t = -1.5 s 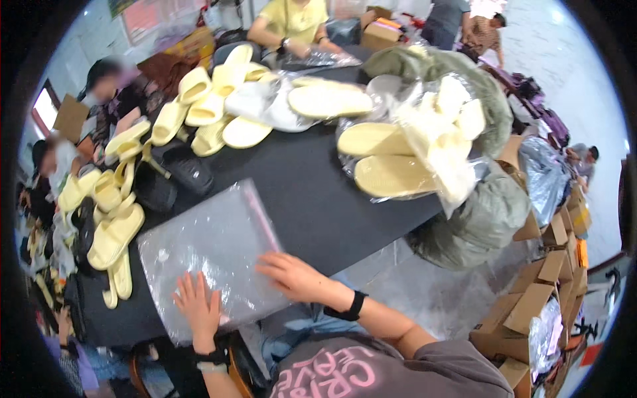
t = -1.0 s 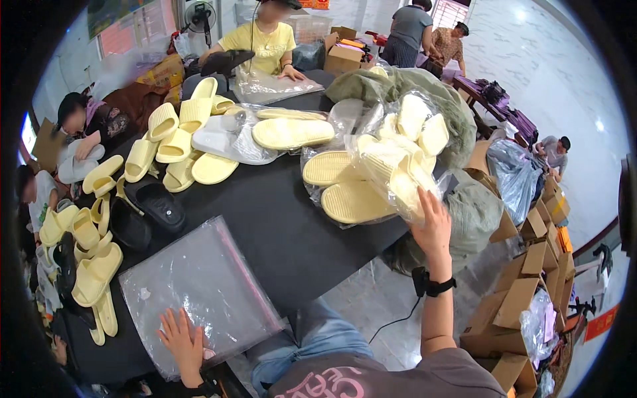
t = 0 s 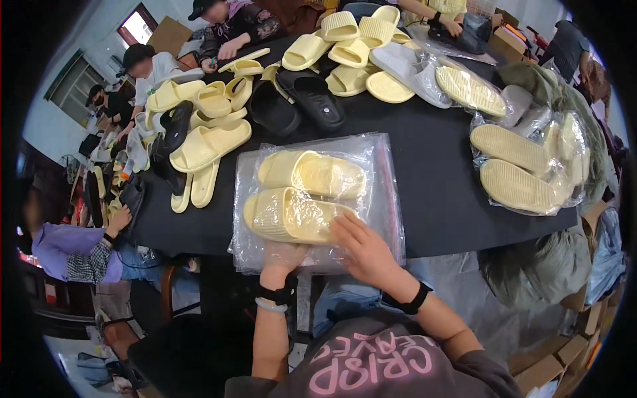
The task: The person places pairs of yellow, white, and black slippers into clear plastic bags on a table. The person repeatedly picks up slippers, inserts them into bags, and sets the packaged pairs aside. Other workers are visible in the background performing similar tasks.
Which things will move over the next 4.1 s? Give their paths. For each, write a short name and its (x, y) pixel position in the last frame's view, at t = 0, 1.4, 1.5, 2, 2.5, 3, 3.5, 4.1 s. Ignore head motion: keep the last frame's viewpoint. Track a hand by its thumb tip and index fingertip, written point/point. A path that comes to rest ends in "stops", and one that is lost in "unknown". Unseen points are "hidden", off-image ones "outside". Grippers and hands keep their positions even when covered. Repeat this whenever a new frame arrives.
pair of yellow slippers: (305, 196) (303, 199) (298, 200) (296, 199) (296, 197) (343, 198) (431, 166) (337, 195)
clear plastic bag: (311, 199) (317, 204) (311, 206) (295, 207) (289, 204) (298, 207) (311, 209) (320, 200)
left hand: (312, 239)/(304, 219) (255, 211)/(247, 196) (255, 212)/(247, 197) (263, 214)/(251, 198) (269, 214)/(255, 198) (268, 211)/(259, 199) (285, 224)/(260, 205) (277, 226)/(255, 204)
right hand: (345, 257)/(333, 226) (357, 239)/(351, 224) (351, 234)/(340, 219) (350, 189)/(340, 165) (312, 214)/(296, 209) (354, 210)/(347, 205) (444, 185)/(439, 181) (341, 227)/(337, 195)

